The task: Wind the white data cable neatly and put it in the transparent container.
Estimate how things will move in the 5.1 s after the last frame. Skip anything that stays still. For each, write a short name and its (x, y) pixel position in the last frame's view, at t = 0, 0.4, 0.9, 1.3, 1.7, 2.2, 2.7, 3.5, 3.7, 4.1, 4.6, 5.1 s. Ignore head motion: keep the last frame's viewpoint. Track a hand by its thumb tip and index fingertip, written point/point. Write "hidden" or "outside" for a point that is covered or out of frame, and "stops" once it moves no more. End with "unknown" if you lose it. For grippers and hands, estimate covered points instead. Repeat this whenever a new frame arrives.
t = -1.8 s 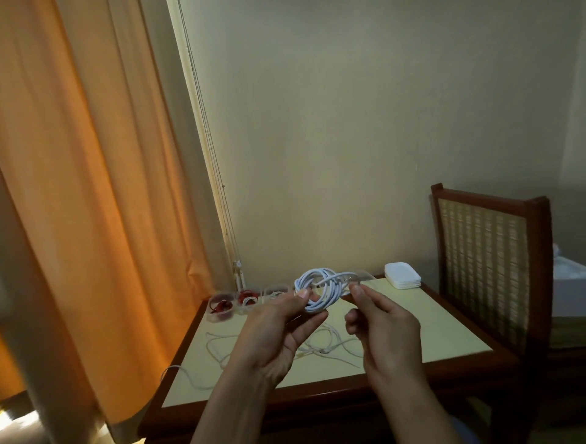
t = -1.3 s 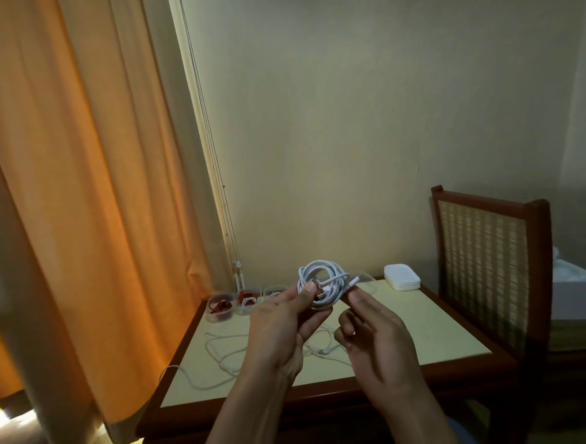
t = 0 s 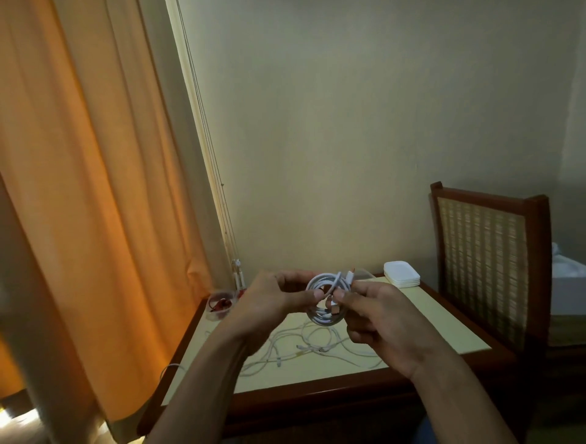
white data cable: (327, 298) (324, 297) (318, 282) (313, 289) (312, 296) (324, 311) (319, 308) (308, 289) (314, 280) (328, 272) stops
left hand: (320, 295)/(326, 281) (314, 297)/(326, 285) (312, 282)/(319, 276) (301, 285)/(319, 284) (313, 281)/(321, 286) (308, 306)/(317, 293) (309, 305)/(311, 292) (297, 286)/(297, 284) (305, 278)/(305, 276) (322, 272)/(319, 274) (319, 277)/(321, 278) (313, 302)/(312, 304)
right hand: (335, 295)/(321, 296) (319, 300)/(316, 288) (333, 283)/(333, 269) (345, 277)/(339, 272) (346, 285)/(341, 281) (359, 294)/(351, 290) (341, 306)/(336, 295) (320, 283)/(316, 279) (323, 276)/(321, 273) (334, 268)/(334, 267) (337, 272)/(335, 271) (325, 307)/(325, 306)

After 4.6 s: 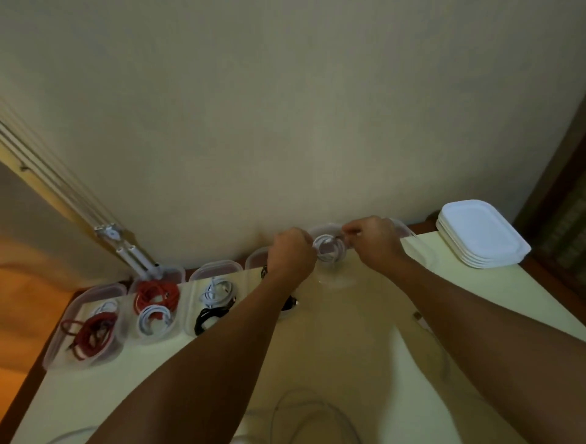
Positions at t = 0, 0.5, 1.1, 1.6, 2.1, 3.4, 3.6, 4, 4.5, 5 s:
white data cable: (311, 417) (311, 417) (273, 311) hidden hidden hidden hidden (208, 197) hidden hidden
left hand: (308, 248)/(312, 249) (297, 359)/(295, 354) (217, 347)/(220, 373) unknown
right hand: (347, 236)/(342, 232) (327, 375)/(327, 356) (302, 341)/(296, 348) unknown

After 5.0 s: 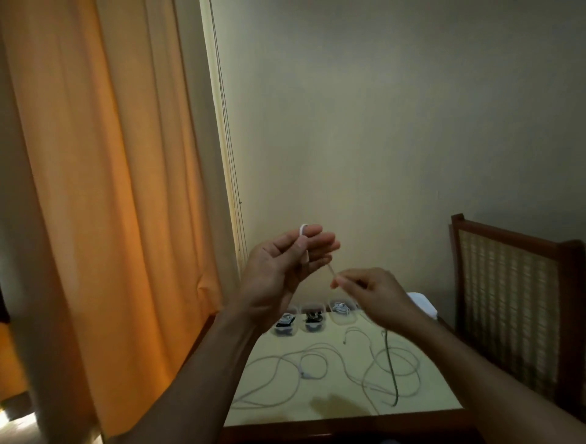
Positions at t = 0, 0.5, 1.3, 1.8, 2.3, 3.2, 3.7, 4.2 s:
white data cable: (320, 255) (312, 328) (290, 355) (308, 372) (328, 402) (325, 374) (352, 387) (270, 319)
left hand: (305, 241)/(321, 231) (298, 324)/(312, 315) (285, 357)/(294, 328) (307, 368)/(322, 352) (320, 404)/(347, 421) (315, 381)/(347, 357) (328, 428)/(382, 399) (289, 365)/(274, 291)
right hand: (339, 278)/(332, 289) (331, 329)/(328, 326) (315, 385)/(305, 385) (325, 385)/(323, 377) (345, 373)/(338, 360) (343, 393)/(342, 387) (362, 320)/(346, 312) (344, 381)/(341, 374)

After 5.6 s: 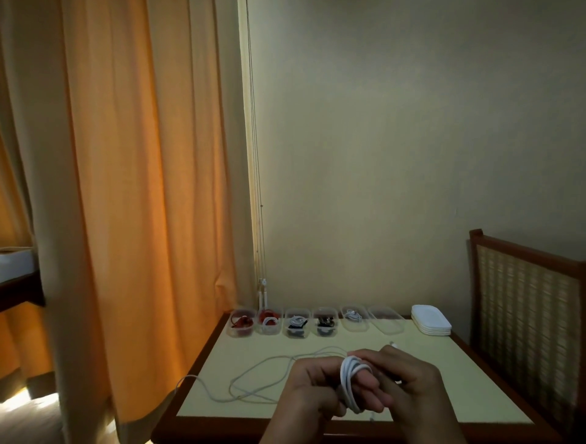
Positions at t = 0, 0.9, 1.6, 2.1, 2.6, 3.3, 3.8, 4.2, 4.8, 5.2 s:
white data cable: (353, 381) (350, 383) (342, 360) (352, 367) (347, 350) (361, 381) (346, 371) (339, 345) (358, 377) (360, 394)
left hand: (342, 412)/(382, 393) (344, 411)/(379, 388) (339, 372)/(361, 353) (347, 395)/(378, 371) (352, 369)/(363, 329) (349, 411)/(388, 383) (348, 395)/(376, 370) (347, 359)/(359, 323) (353, 390)/(384, 388) (339, 414)/(377, 413)
right hand: (365, 367)/(349, 356) (360, 375)/(343, 361) (362, 390)/(373, 399) (353, 338)/(346, 341) (351, 380)/(345, 399) (373, 369)/(374, 370) (355, 360)/(350, 361) (353, 386)/(341, 389) (374, 386)/(368, 377) (375, 361)/(372, 349)

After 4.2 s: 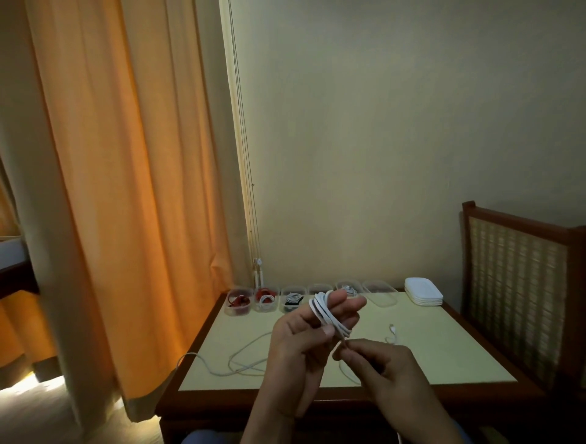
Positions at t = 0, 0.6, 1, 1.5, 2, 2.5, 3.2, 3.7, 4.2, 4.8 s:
white data cable: (328, 315) (347, 345) (349, 360) (314, 316) (333, 345) (348, 368) (332, 353) (343, 352) (342, 350) (345, 354)
left hand: (335, 328)/(347, 294) (343, 358)/(372, 354) (329, 380)/(365, 377) (322, 331)/(327, 294) (327, 352)/(357, 342) (340, 393)/(374, 378) (333, 354)/(338, 374) (324, 344)/(331, 355) (326, 347)/(333, 351) (325, 337)/(329, 340)
right hand: (342, 354)/(330, 356) (362, 352)/(357, 344) (363, 329)/(360, 318) (336, 356)/(328, 361) (355, 349)/(352, 339) (363, 339)/(350, 330) (344, 359)/(331, 359) (348, 357)/(337, 357) (345, 356)/(335, 355) (349, 356)/(343, 360)

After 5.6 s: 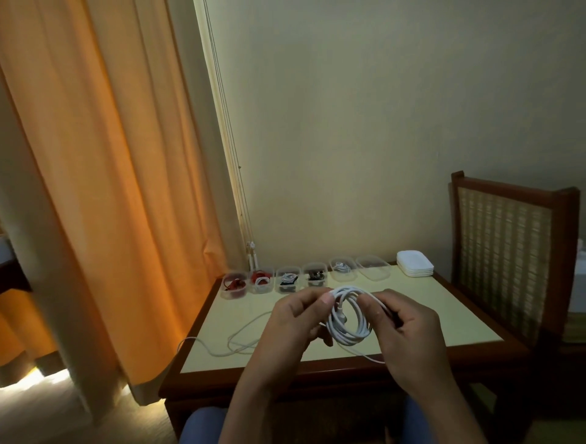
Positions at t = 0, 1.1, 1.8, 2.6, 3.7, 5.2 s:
white data cable: (349, 315) (337, 307) (349, 317) (337, 303) (328, 305) (322, 295)
left hand: (331, 294)/(348, 299) (325, 296)/(342, 294) (335, 305)/(349, 305) (325, 298)/(336, 296) (315, 295)/(330, 291) (315, 285)/(324, 280)
right hand: (361, 299)/(351, 303) (367, 301)/(349, 291) (379, 285)/(381, 273) (324, 307)/(322, 296) (365, 300)/(356, 284) (348, 300)/(333, 288)

